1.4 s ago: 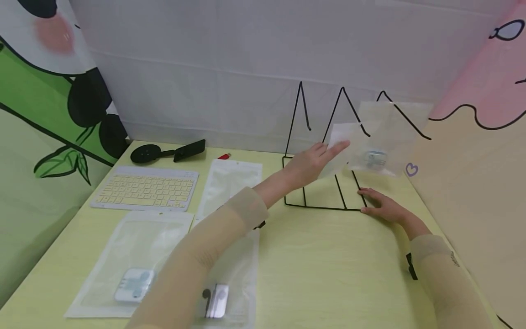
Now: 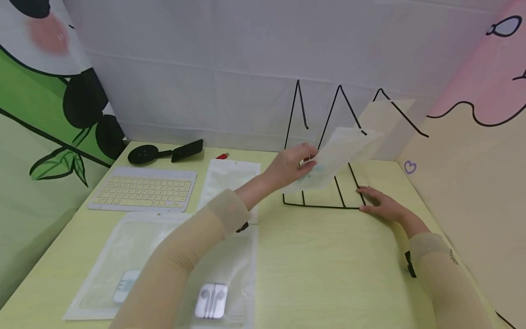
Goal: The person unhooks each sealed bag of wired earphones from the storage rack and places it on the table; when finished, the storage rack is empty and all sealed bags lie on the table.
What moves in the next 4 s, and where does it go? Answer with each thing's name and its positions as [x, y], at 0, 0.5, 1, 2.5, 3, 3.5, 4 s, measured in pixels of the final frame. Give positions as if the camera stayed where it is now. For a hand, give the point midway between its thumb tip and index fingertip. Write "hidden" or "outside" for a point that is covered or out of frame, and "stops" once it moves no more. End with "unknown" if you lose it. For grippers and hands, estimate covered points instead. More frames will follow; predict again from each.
sealed bag with teal earphones: [334, 157] [325, 161] [321, 163] [327, 170] [317, 186] [309, 208] [295, 239]
left hand: [308, 160] [305, 161] [301, 159] [309, 162] [300, 178] [289, 200] [279, 225]

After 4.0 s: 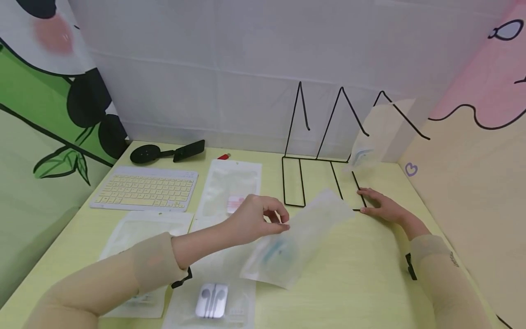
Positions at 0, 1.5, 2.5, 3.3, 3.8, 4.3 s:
sealed bag with teal earphones: [296, 239] [293, 273] [297, 272] stops
left hand: [280, 226] [266, 254] [264, 253] [282, 191] stops

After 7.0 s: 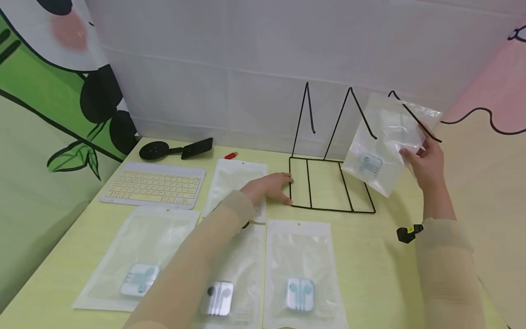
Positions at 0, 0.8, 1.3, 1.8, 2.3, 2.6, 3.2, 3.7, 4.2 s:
sealed bag with light blue earphones: [388, 143] [400, 161] [409, 172] [417, 181] [425, 189] [415, 203] [384, 237] [384, 264] [378, 271]
right hand: [399, 138] [413, 153] [426, 163] [435, 172] [444, 180] [433, 191] [399, 217] [394, 235] [384, 243]

